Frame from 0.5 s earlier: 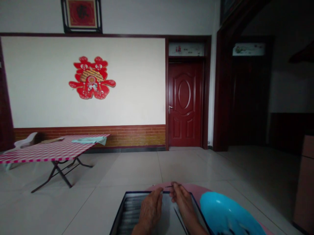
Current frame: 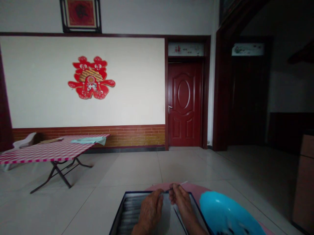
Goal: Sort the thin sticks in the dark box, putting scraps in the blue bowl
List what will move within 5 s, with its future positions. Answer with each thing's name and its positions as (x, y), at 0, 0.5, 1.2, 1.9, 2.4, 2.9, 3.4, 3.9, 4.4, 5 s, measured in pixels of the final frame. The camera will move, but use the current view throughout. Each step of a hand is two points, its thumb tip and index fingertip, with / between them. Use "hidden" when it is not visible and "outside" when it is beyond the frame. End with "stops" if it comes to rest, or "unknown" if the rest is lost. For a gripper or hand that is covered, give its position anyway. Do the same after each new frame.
thin black pen refill: (172, 188) (167, 193) hidden hidden hidden hidden hidden hidden hidden hidden
small black pen tip: hidden hidden hidden hidden hidden hidden (220, 204) (170, 188) (165, 192) (164, 194)
left hand: (160, 196)/(164, 192) (160, 197)/(164, 201) (160, 198)/(164, 189) (160, 197)/(164, 190) (160, 199)/(164, 192) (160, 200)/(164, 192) (161, 199)/(165, 190) (160, 196)/(163, 191) (160, 200)/(165, 193) (159, 198)/(163, 198)
right hand: (174, 182)/(170, 191) (171, 185)/(168, 185) (165, 191)/(164, 194) (199, 191)/(193, 190) (235, 223)/(232, 226) (238, 232)/(237, 233) (223, 211)/(218, 211) (171, 189)/(169, 186) (166, 193)/(163, 192) (165, 196)/(162, 194)

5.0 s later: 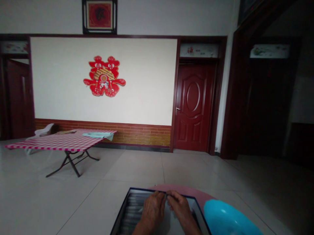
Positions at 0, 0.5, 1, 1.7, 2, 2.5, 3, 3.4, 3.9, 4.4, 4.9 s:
clear pen barrel: (164, 195) (164, 193) (166, 197) (165, 199) (165, 200) (165, 199) (165, 199) (165, 200) (166, 200) (156, 187) (155, 186)
left hand: (162, 198)/(166, 198) (162, 197)/(167, 194) (164, 201)/(167, 204) (163, 201)/(166, 204) (163, 201)/(166, 203) (162, 201)/(166, 203) (162, 201)/(166, 203) (163, 202)/(166, 205) (164, 202)/(168, 205) (160, 191)/(161, 189) (156, 191)/(155, 183)
right hand: (168, 197)/(165, 194) (167, 195)/(166, 195) (170, 192)/(169, 205) (171, 193)/(168, 204) (169, 195)/(167, 203) (169, 196)/(168, 203) (169, 196)/(168, 204) (169, 195)/(167, 204) (169, 194)/(168, 208) (172, 192)/(168, 204) (159, 212)/(160, 222)

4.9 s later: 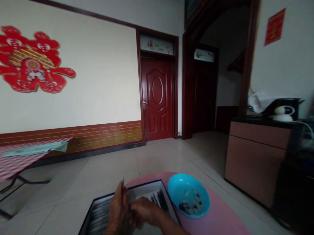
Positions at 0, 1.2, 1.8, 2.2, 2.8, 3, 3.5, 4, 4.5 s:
clear pen barrel: (123, 185) (138, 182) (135, 177) (134, 180) stops
clear pen cap: hidden (165, 174) (144, 173) (141, 175) (139, 178) (139, 179) (138, 182) stops
left hand: (124, 190)/(124, 182) (137, 183)/(140, 181) (134, 182)/(138, 175) (137, 184)/(142, 178) (139, 182)/(140, 186) (138, 181)/(137, 191) (138, 182)/(136, 193) (136, 183)/(139, 189) (132, 189)/(137, 188)
right hand: (129, 208)/(129, 218) (166, 176)/(162, 174) (145, 172)/(145, 172) (143, 174)/(144, 172) (140, 176)/(139, 173) (140, 176)/(139, 177) (139, 176)/(141, 179) stops

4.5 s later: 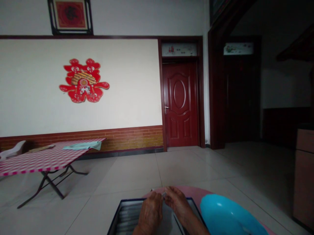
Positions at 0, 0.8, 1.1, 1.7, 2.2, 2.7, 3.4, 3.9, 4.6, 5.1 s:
clear pen barrel: (158, 193) (155, 194) outside outside hidden hidden hidden hidden hidden hidden
clear pen cap: (164, 195) (160, 193) outside hidden hidden hidden hidden hidden hidden hidden
left hand: (157, 201)/(163, 201) (153, 198)/(155, 200) outside outside outside outside outside unknown
right hand: (166, 189)/(167, 191) (170, 185)/(167, 187) (160, 196)/(157, 196) (158, 199)/(156, 205) (158, 199)/(156, 205) (157, 199)/(155, 204) (157, 200)/(156, 208) (157, 201)/(155, 209) (154, 206)/(155, 218) (153, 209)/(153, 219)

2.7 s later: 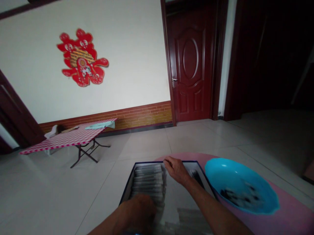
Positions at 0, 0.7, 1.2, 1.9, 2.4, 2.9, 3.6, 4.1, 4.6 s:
right hand: (165, 161)/(163, 165) (165, 162)/(164, 168) (164, 163)/(164, 168) (163, 166)/(164, 174) (162, 168)/(162, 175) (165, 160)/(163, 167) (189, 170)/(184, 171) (183, 168)/(178, 169) (178, 161)/(174, 163)

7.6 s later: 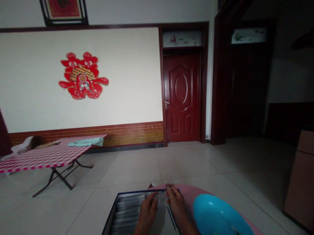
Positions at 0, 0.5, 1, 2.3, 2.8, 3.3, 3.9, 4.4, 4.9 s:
clear pen barrel: (157, 195) (160, 197) (160, 199) (157, 200) (158, 201) (158, 202) (159, 199) (157, 201) (160, 202)
thin black pen refill: (169, 187) (170, 187) (165, 194) hidden hidden hidden hidden hidden hidden
small black pen tip: hidden hidden hidden hidden hidden hidden (171, 197) (164, 198) (164, 201)
left hand: (158, 196)/(159, 193) (162, 199)/(163, 196) (161, 200)/(164, 200) (158, 204)/(160, 197) (158, 206)/(161, 199) (158, 206)/(162, 200) (159, 205)/(163, 197) (158, 203)/(161, 198) (160, 206)/(164, 200)
right hand: (168, 186)/(165, 188) (169, 186)/(165, 189) (168, 187)/(165, 185) (219, 224)/(209, 221) outside (210, 233)/(203, 231) (173, 201)/(171, 196) (165, 200)/(161, 197) (166, 202)/(162, 200)

